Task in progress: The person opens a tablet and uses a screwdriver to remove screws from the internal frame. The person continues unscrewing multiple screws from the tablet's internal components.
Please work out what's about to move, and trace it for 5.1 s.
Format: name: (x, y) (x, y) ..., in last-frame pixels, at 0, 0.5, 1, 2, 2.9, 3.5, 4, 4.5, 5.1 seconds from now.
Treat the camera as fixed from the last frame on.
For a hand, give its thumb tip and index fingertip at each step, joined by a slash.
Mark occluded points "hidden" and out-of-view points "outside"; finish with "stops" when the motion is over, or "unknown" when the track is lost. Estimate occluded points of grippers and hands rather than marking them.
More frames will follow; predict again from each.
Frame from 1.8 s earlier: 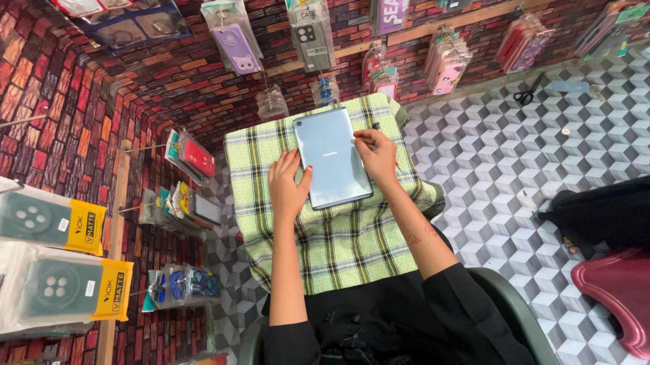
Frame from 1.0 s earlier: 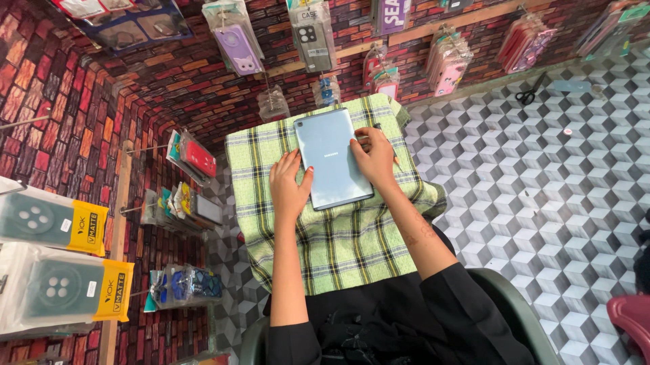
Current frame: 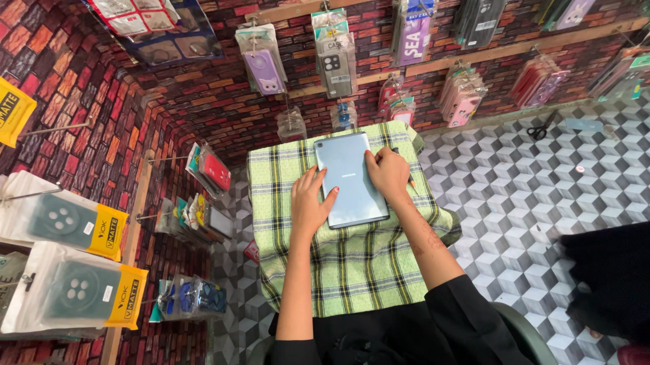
gray tablet back cover: (351, 179) (352, 180) (351, 178) (348, 172) (291, 188) stops
orange and black screwdriver: (409, 178) (409, 178) (409, 178) (409, 178) (409, 178) (400, 135) (391, 115) stops
left hand: (337, 189)/(324, 169) (337, 188)/(325, 169) (336, 188)/(325, 169) (333, 187)/(319, 171) (277, 193)/(268, 178) (317, 175)/(295, 154) (351, 183)/(339, 163) stops
right hand: (367, 152)/(377, 163) (366, 153)/(377, 165) (366, 150)/(377, 164) (377, 158)/(369, 149) (340, 190)/(336, 173) (399, 142)/(419, 117) (386, 121)/(412, 106) (384, 123)/(408, 106) (383, 124)/(402, 107)

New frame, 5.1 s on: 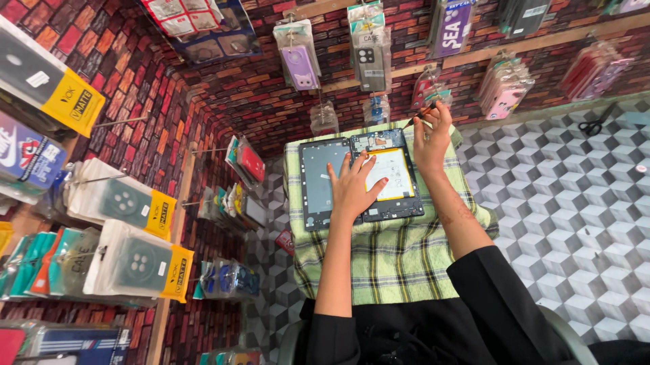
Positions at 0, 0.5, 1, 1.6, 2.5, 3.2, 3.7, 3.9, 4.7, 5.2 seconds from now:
orange and black screwdriver: (422, 114) (422, 113) (420, 117) (417, 114) (412, 104) (420, 109) (413, 110) (419, 107) (413, 113) (419, 111)
right hand: (417, 120)/(437, 103) (415, 121)/(437, 104) (411, 121)/(431, 103) (412, 124)/(429, 103) (405, 119)/(421, 90) (412, 115)/(432, 88) (405, 120)/(426, 94) (410, 120)/(435, 93) (407, 121)/(427, 94) (410, 120)/(434, 94)

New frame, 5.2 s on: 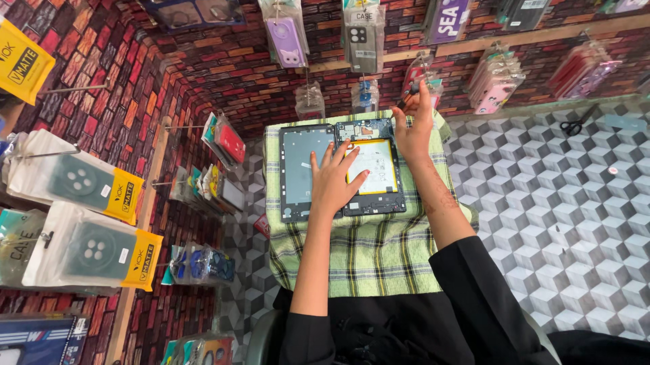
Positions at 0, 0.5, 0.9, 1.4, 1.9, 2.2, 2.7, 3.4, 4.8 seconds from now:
orange and black screwdriver: (407, 99) (409, 101) (411, 102) (411, 100) (342, 132) (337, 139) (359, 120) (406, 110) (395, 115)
left hand: (368, 172)/(358, 150) (368, 173)/(358, 150) (367, 172)/(358, 151) (344, 159)/(329, 138) (310, 157)/(309, 148) (319, 159)/(316, 151) (319, 159)/(318, 156) (321, 155)/(313, 150) (327, 185)/(303, 153)
right hand: (397, 108)/(424, 82) (403, 108)/(429, 82) (408, 112)/(433, 83) (404, 108)/(434, 82) (340, 139)/(354, 112) (339, 145)/(349, 119) (358, 127)/(376, 104) (399, 116)/(422, 93) (386, 120)/(401, 95)

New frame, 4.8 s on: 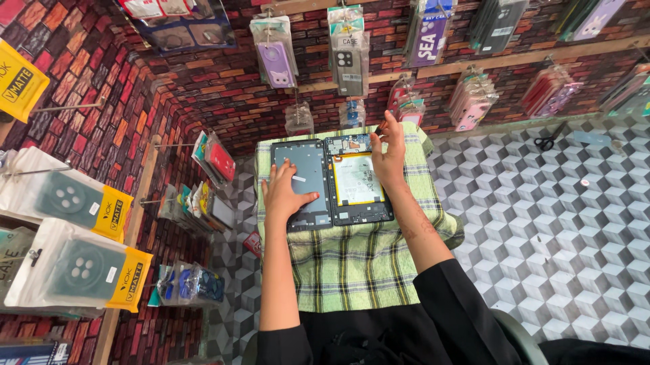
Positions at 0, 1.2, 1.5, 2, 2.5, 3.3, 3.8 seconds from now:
left hand: (319, 198)/(295, 167) (312, 187)/(295, 167) (311, 186)/(295, 168) (293, 182)/(292, 168) stops
right hand: (373, 135)/(387, 112) (379, 131)/(386, 111) (379, 131)/(396, 110) (377, 132)/(395, 110) (377, 129)/(395, 110) (381, 130)/(401, 109) (378, 133)/(397, 112)

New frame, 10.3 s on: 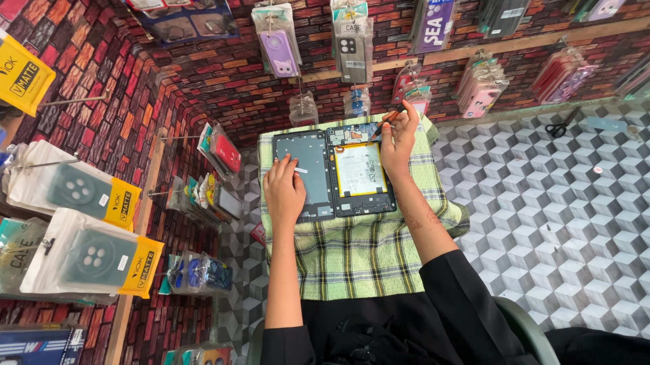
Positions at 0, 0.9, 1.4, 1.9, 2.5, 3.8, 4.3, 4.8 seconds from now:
orange and black screwdriver: (386, 122) (361, 131) (341, 145) (339, 148) (365, 125) (386, 121) (386, 122) (405, 122)
left hand: (294, 174)/(295, 161) (295, 175)/(294, 161) (294, 175)/(292, 161) (301, 180)/(313, 162) (300, 179)/(316, 166) (297, 180)/(305, 166) (295, 177)/(294, 165) (290, 172)/(289, 168)
right hand: (385, 123)/(403, 102) (362, 133)/(377, 117) (344, 144)/(363, 136) (344, 147)/(361, 137) (369, 125)/(387, 114) (377, 124)/(394, 118) (377, 124)/(391, 119) (412, 119)/(429, 122)

